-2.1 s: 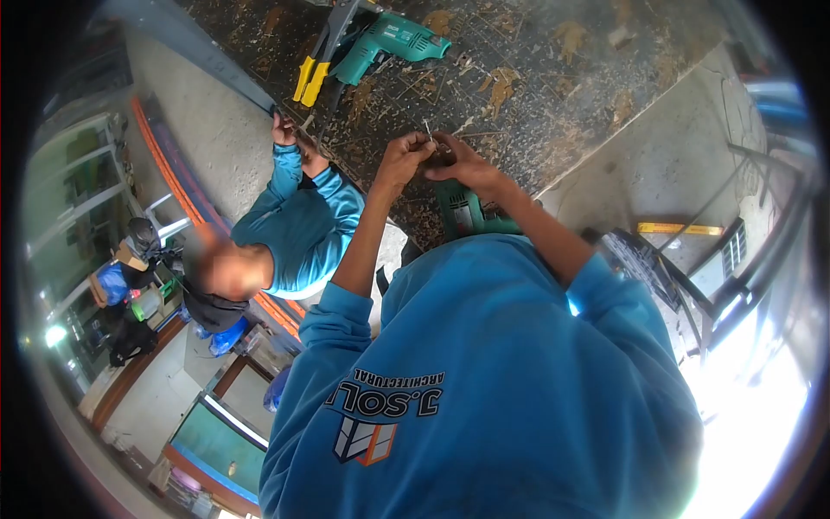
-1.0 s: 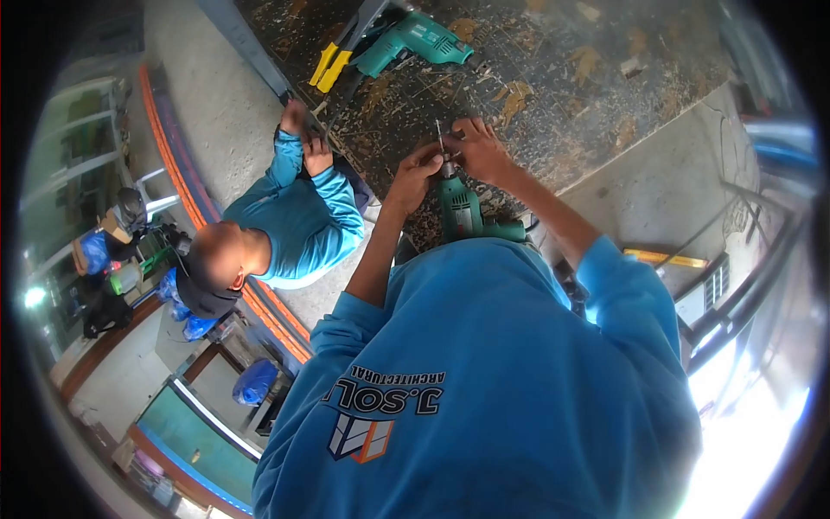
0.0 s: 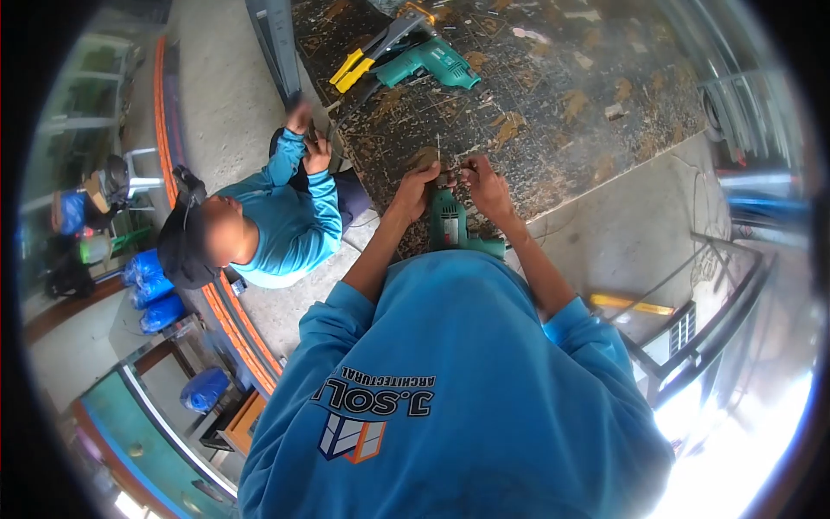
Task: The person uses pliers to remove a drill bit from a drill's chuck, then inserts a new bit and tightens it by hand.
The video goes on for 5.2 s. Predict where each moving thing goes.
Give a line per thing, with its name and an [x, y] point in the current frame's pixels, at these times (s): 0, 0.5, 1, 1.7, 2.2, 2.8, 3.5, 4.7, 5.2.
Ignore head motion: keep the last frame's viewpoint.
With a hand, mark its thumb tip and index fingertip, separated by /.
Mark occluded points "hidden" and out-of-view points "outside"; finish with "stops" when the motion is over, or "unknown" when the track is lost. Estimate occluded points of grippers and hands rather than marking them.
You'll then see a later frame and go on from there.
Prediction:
green electric drill: [447, 222] [448, 219] [452, 216] [449, 230] stops
left hand: [436, 163]/[448, 167] [437, 159]/[450, 166] [443, 155]/[455, 161] [449, 164]/[442, 170] [446, 169]/[440, 177] [461, 166]/[444, 173] [464, 168]/[450, 176] [458, 164]/[445, 170] [464, 162]/[447, 170]
right hand: [467, 172]/[470, 165] [467, 173]/[457, 161] [465, 178]/[463, 154] [462, 167]/[456, 169] [449, 169]/[451, 174] [467, 165]/[463, 176] [463, 172]/[471, 166] [467, 159]/[458, 171] [467, 159]/[465, 171]

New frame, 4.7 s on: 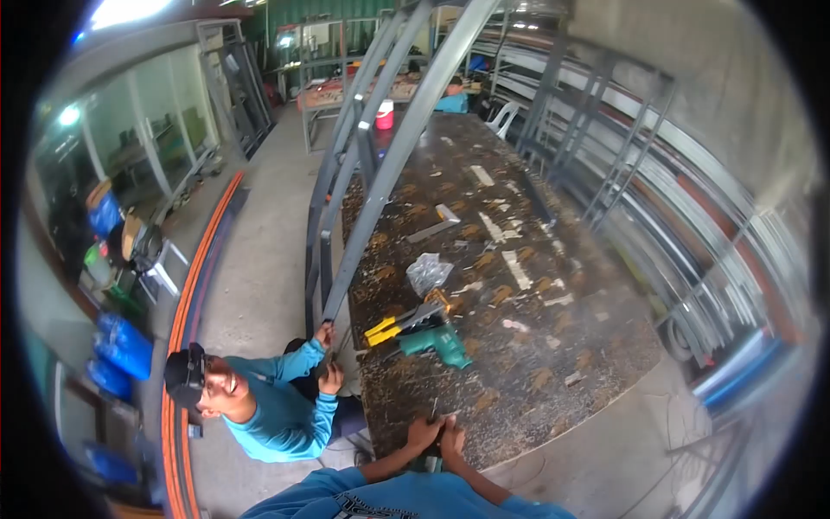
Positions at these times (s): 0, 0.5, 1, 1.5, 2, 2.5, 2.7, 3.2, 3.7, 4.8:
green electric drill: [431, 462] [432, 465] [432, 454] [430, 455] [433, 455] [432, 454] [432, 457] [441, 482] [426, 483] [427, 468]
left hand: [444, 419]/[432, 422] [449, 419]/[434, 423] [438, 426]/[436, 426] [433, 422]/[429, 419] [436, 422]/[434, 419] [440, 417]/[441, 417] [436, 413]/[443, 418] [445, 428]/[437, 429] [426, 433]/[414, 431] [447, 424]/[435, 439]
right hand: [451, 417]/[442, 425] [450, 417]/[446, 426] [456, 422]/[453, 423] [451, 421]/[450, 416] [449, 420]/[448, 415] [449, 412]/[443, 413] [453, 415]/[445, 416] [460, 434]/[460, 430] [447, 434]/[439, 441] [451, 424]/[444, 427]

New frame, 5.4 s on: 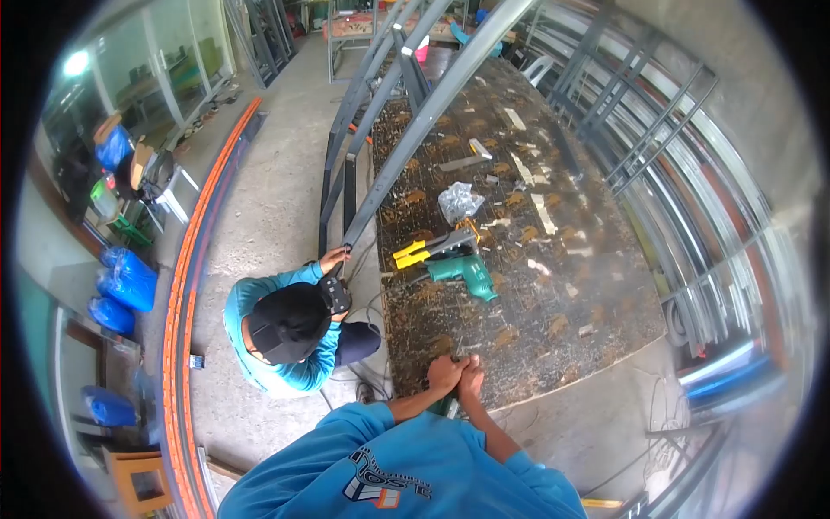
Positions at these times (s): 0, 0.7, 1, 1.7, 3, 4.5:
green electric drill: [445, 406] [444, 403] [449, 395] [450, 394] [452, 391] [435, 400]
left hand: [469, 359]/[453, 368] [463, 357]/[448, 359] [456, 355]/[461, 359] [466, 362]/[460, 352] [474, 352]/[468, 357] [467, 358]/[456, 353]
right hand: [473, 355]/[463, 368] [465, 353]/[459, 359] [469, 350]/[465, 358] [478, 357]/[475, 355] [487, 350]/[476, 345] [479, 358]/[470, 360]

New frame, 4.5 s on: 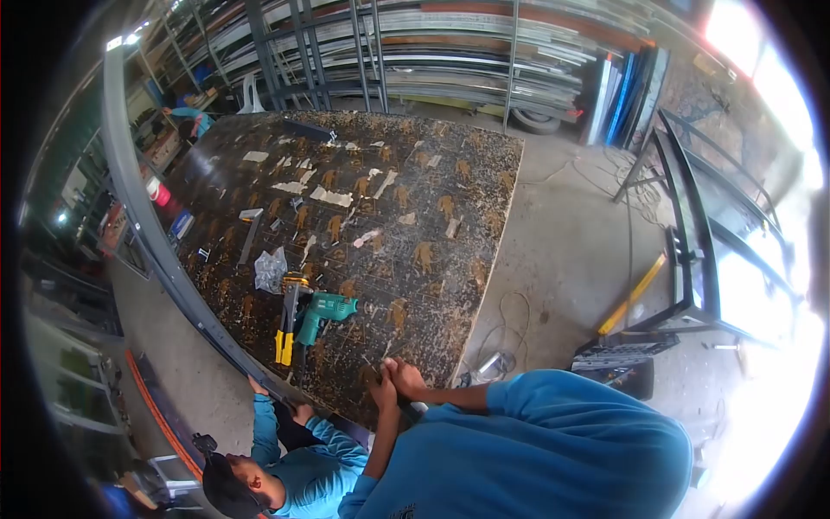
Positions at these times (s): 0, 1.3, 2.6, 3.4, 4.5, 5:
green electric drill: [410, 413] [405, 399] [401, 396] [409, 398] [413, 419] [425, 423]
left hand: [386, 366]/[381, 369] [374, 372]/[384, 368] [380, 369]/[382, 364] [380, 359]/[376, 368] [385, 379]/[381, 381] [388, 385]/[385, 395]
right hand: [389, 361]/[391, 365] [383, 358]/[391, 363] [380, 359]/[380, 357] [382, 352]/[383, 363] [385, 374]/[387, 382] [390, 376]/[397, 389]

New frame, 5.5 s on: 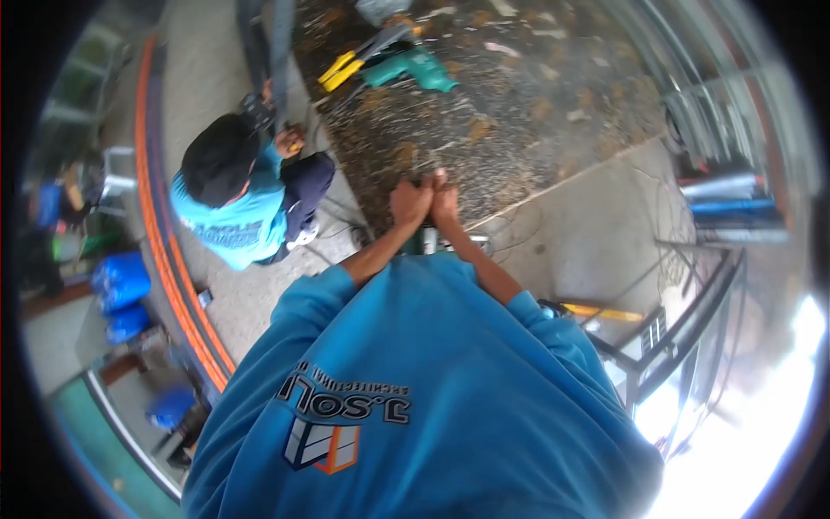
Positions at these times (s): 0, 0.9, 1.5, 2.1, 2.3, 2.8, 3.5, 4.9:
green electric drill: [424, 239] [436, 253] [387, 262] [370, 334] [409, 398] [460, 489] [493, 470] hidden
black power cord: hidden hidden hidden [416, 349] [416, 349] [416, 349] hidden [541, 496]
left hand: [430, 176]/[411, 182] [415, 192]/[421, 205] [374, 201]/[381, 212] [434, 272]/[416, 291] [486, 361]/[459, 369] [501, 476]/[490, 474] [525, 457]/[517, 456] [517, 472]/[508, 467]
right hand: [437, 171]/[430, 189] [449, 160]/[448, 151] [434, 176]/[437, 167] [361, 372]/[391, 361] [388, 414]/[425, 418] [426, 499]/[471, 499] [470, 478]/[504, 469] outside

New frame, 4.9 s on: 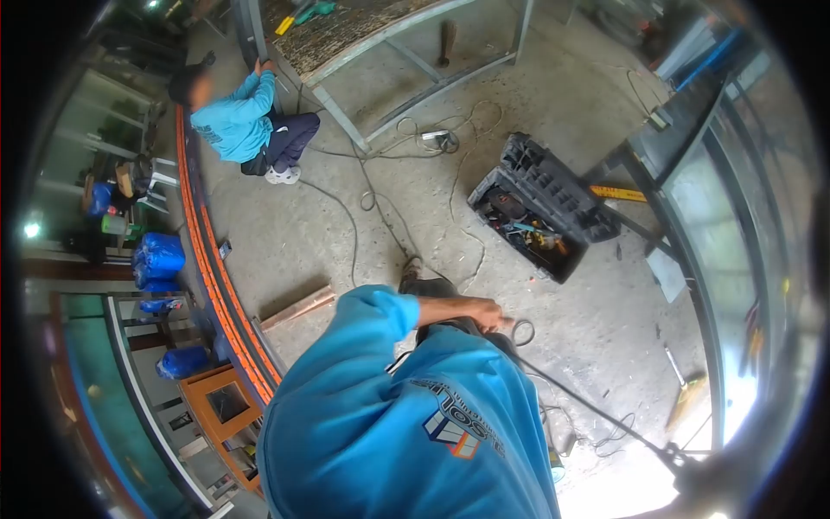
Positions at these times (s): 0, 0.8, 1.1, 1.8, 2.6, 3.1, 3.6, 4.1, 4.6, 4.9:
green electric drill: hidden hidden hidden hidden [765, 405] [721, 450] [734, 425] [744, 378] [744, 370] [743, 371]
red-handled pliers: [753, 321] [753, 321] [753, 321] [757, 362] [752, 430] outside [674, 462] [707, 430] [714, 424] [711, 422]
black power cord: [571, 392] [569, 227] [645, 330] [587, 342] stops
left hand: [504, 330]/[491, 327] [536, 166]/[521, 168] [573, 257]/[569, 254] [758, 335]/[759, 315] [739, 441]/[744, 437] outside/[665, 517] [673, 467]/[670, 447] [707, 434]/[693, 420] [714, 427]/[698, 416] [713, 426]/[696, 415]
right hand: [667, 449]/[705, 444] [775, 395]/[785, 401] unknown

